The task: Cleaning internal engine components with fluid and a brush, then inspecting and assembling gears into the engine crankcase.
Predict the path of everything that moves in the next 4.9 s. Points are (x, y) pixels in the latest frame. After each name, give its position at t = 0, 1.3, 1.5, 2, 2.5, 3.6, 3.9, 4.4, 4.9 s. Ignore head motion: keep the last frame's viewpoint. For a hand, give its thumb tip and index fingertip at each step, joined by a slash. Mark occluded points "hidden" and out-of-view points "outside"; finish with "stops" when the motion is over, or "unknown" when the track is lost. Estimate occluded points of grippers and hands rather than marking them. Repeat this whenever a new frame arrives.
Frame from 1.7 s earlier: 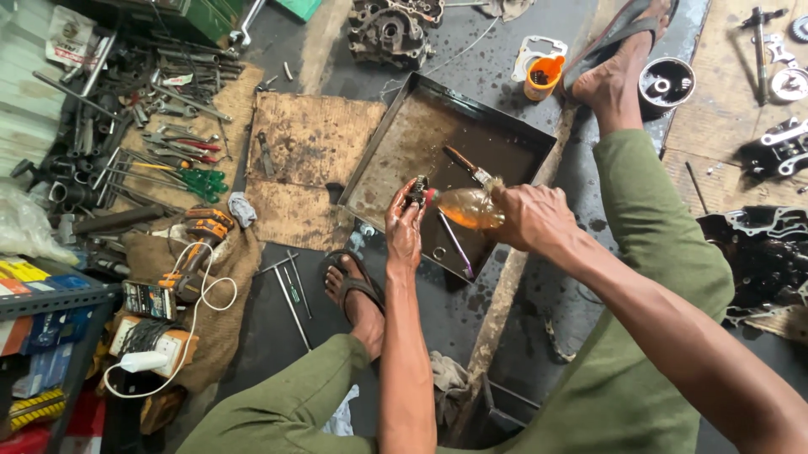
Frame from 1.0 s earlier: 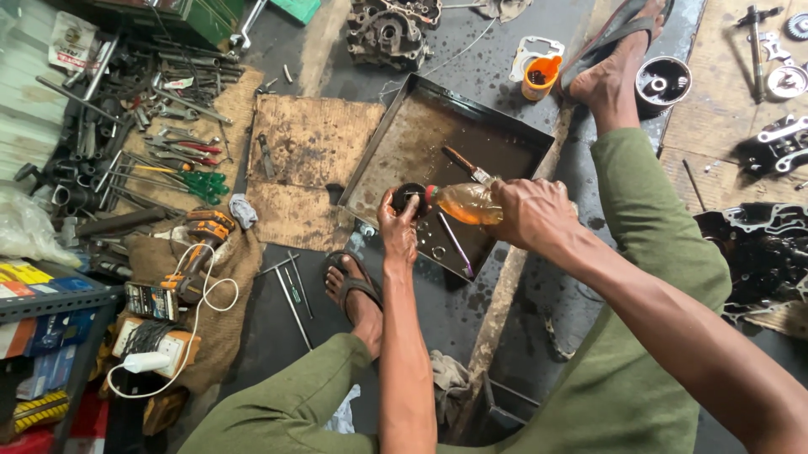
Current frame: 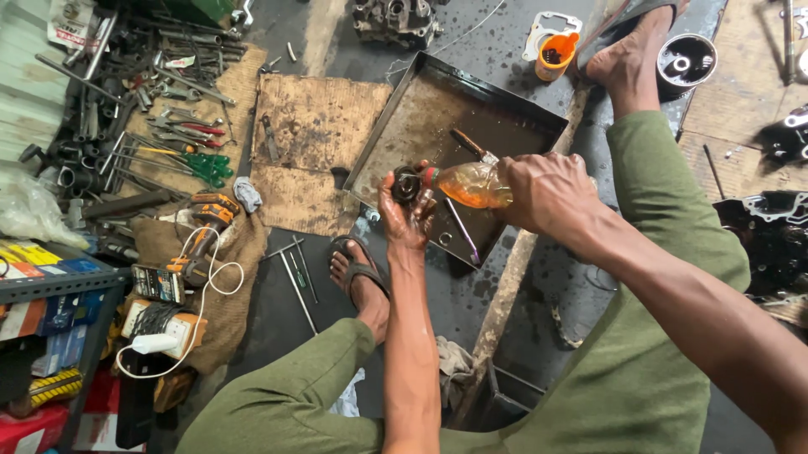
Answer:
plastic bottle with red cap: (473, 184) (483, 185) (488, 179) (487, 176) (479, 171) (570, 175) (572, 191) (573, 215) (571, 232)
large black gear: (405, 184) (411, 168) (408, 166) (406, 161) (406, 169) (426, 198) (431, 209) (436, 203) (428, 204)
left hand: (390, 171)/(421, 165) (406, 168)/(417, 162) (410, 171)/(414, 163) (405, 171)/(399, 177) (415, 171)/(401, 155) (423, 200)/(416, 190) (428, 212)/(422, 205) stops
right hand: (497, 214)/(516, 182) (500, 215)/(519, 181) (502, 207)/(517, 171) (504, 204)/(520, 169) (498, 198)/(513, 167) (519, 222)/(541, 181) (530, 232)/(557, 191) (544, 259)/(564, 215) (523, 302)/(530, 293)

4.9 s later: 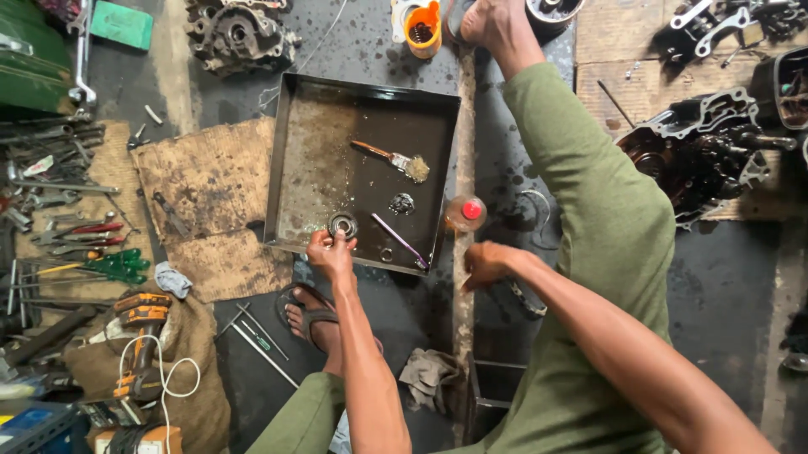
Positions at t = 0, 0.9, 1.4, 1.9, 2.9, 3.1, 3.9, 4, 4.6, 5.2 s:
plastic bottle with red cap: (465, 213) (465, 213) (465, 213) (465, 213) (440, 224) (429, 209) (394, 202) (392, 200) stops
large black gear: (342, 227) (326, 96) (676, 80) (636, 68) stops
small metal bushing: (386, 253) (386, 253) (386, 253) (376, 243) (355, 221) (356, 217) (348, 199) (346, 197) (342, 202) (335, 198)
left hand: (343, 231)/(335, 230) (333, 117)/(296, 95) (342, 243)/(330, 231) (386, 258)/(374, 241) (360, 216)/(362, 218) (356, 210)/(365, 210) (356, 197)/(356, 190) (354, 196)/(354, 190) (348, 193)/(353, 190) (338, 195)/(334, 185)
right hand: (465, 292)/(470, 278) (389, 97)/(377, 59) (687, 69)/(717, 78) unknown

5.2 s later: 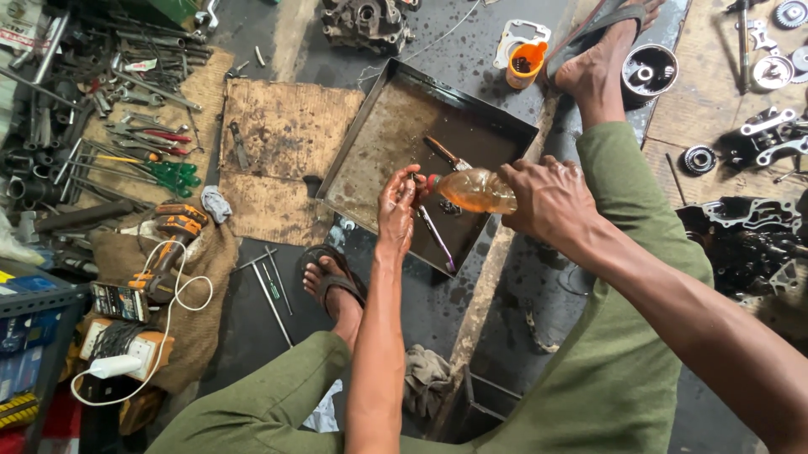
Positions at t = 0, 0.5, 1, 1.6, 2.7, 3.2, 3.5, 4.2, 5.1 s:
plastic bottle with red cap: (475, 190) (473, 200) (500, 246) (516, 255) (520, 249) stops
small metal bushing: (414, 180) (410, 185) (409, 216) (423, 212) (452, 194) (540, 195) (588, 196) (691, 199) (691, 199)
left hand: (413, 181)/(413, 171) (415, 174)/(421, 173) (416, 212)/(417, 206) (443, 210)/(444, 203) (473, 183)/(467, 183) (445, 187)/(440, 185) (414, 192)/(409, 192) (401, 194)/(397, 194) (393, 205)/(387, 202)
right hand: (507, 217)/(505, 173) (500, 230)/(502, 181) (498, 272)/(496, 223) (526, 280)/(510, 226) (486, 183)/(483, 183) (706, 139)/(703, 133) (746, 159)/(754, 154) (713, 343)/(739, 347) (682, 319)/(710, 328)

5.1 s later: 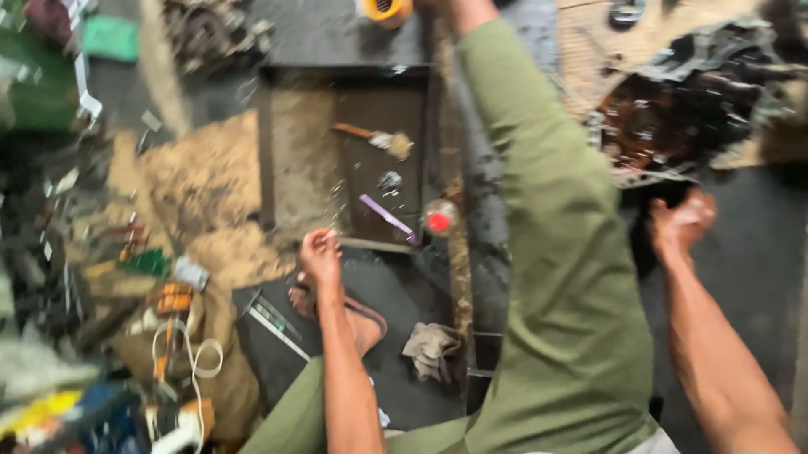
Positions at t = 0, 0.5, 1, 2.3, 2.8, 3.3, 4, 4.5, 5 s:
small dark gear: hidden hidden hidden (702, 221) (637, 186) (509, 120) (285, 202) (302, 198) (302, 198)
left hand: (332, 234)/(326, 234) (329, 240)/(321, 240) (353, 268)/(335, 261) (387, 229)/(383, 226) (383, 224)/(377, 222) (358, 220)/(361, 216) (362, 216)/(366, 215) (364, 215)/(365, 213) (355, 202)/(363, 210)
right hand: (658, 204)/(687, 201) (711, 201)/(693, 212) (715, 168)/(687, 170) (690, 219)/(715, 210) unknown

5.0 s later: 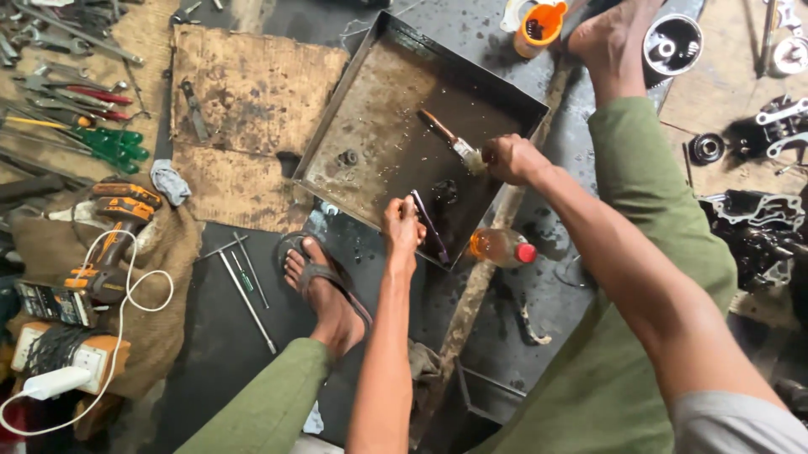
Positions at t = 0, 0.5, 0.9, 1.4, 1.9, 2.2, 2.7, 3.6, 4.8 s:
thin metal washer: hidden hidden hidden hidden hidden hidden hidden (420, 185) (745, 115)
clump of small metal parts: (444, 193) (444, 196) (444, 199) (454, 194) (461, 201) stops
left hand: (411, 199)/(415, 210) (406, 200)/(422, 205) (431, 202)/(436, 198) (431, 197)/(429, 185) (420, 186)/(424, 190) (416, 196)/(411, 187) (367, 203)/(365, 193) (381, 188)/(381, 189) (347, 200)/(340, 196)
right hand: (491, 164)/(484, 159) (456, 200)/(441, 183) (445, 204)/(439, 194) (466, 189)/(450, 184) (474, 196)/(450, 185) (471, 183)/(455, 174) (470, 188)/(453, 181) (429, 186)/(426, 183) outside

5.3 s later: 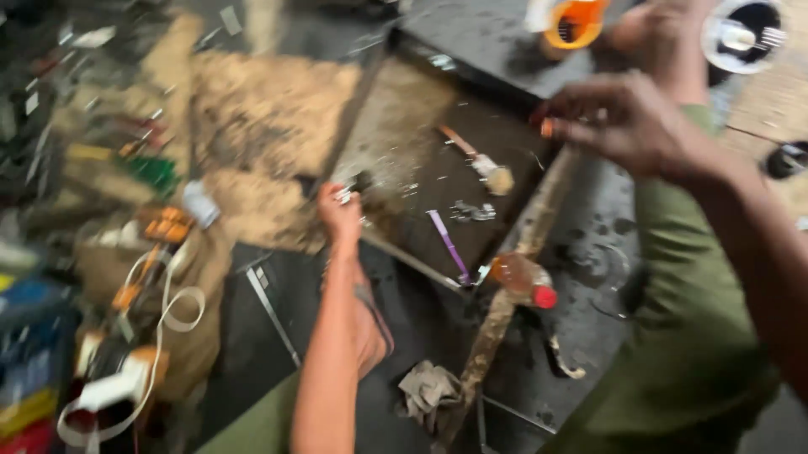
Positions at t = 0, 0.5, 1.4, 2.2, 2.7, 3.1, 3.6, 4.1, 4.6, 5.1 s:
small dark gear: (361, 183) (352, 179) (391, 212) (427, 215) (438, 224) (433, 223) (426, 223) (419, 223) (421, 227) hidden
wooden-handled paintbrush: (476, 159) (476, 159) (473, 144) (476, 163) (458, 199) (444, 228) (450, 236) (443, 242) (480, 218) (438, 237)
left hand: (355, 193)/(343, 187) (365, 182)/(342, 168) (396, 203)/(399, 202) (418, 202)/(429, 193) (431, 208)/(442, 196) (417, 215)/(428, 205) (425, 215)/(439, 208) (395, 217)/(431, 212) (400, 222)/(426, 215) (419, 218)/(437, 207)
right hand: (556, 131)/(544, 115) (471, 209)/(463, 202) (481, 174)/(483, 149) (446, 182)/(441, 178) (430, 220)/(422, 210) (423, 230)/(419, 215) (434, 231)/(428, 220) (429, 231)/(424, 218) (466, 204)/(459, 194) (426, 230)/(422, 220)

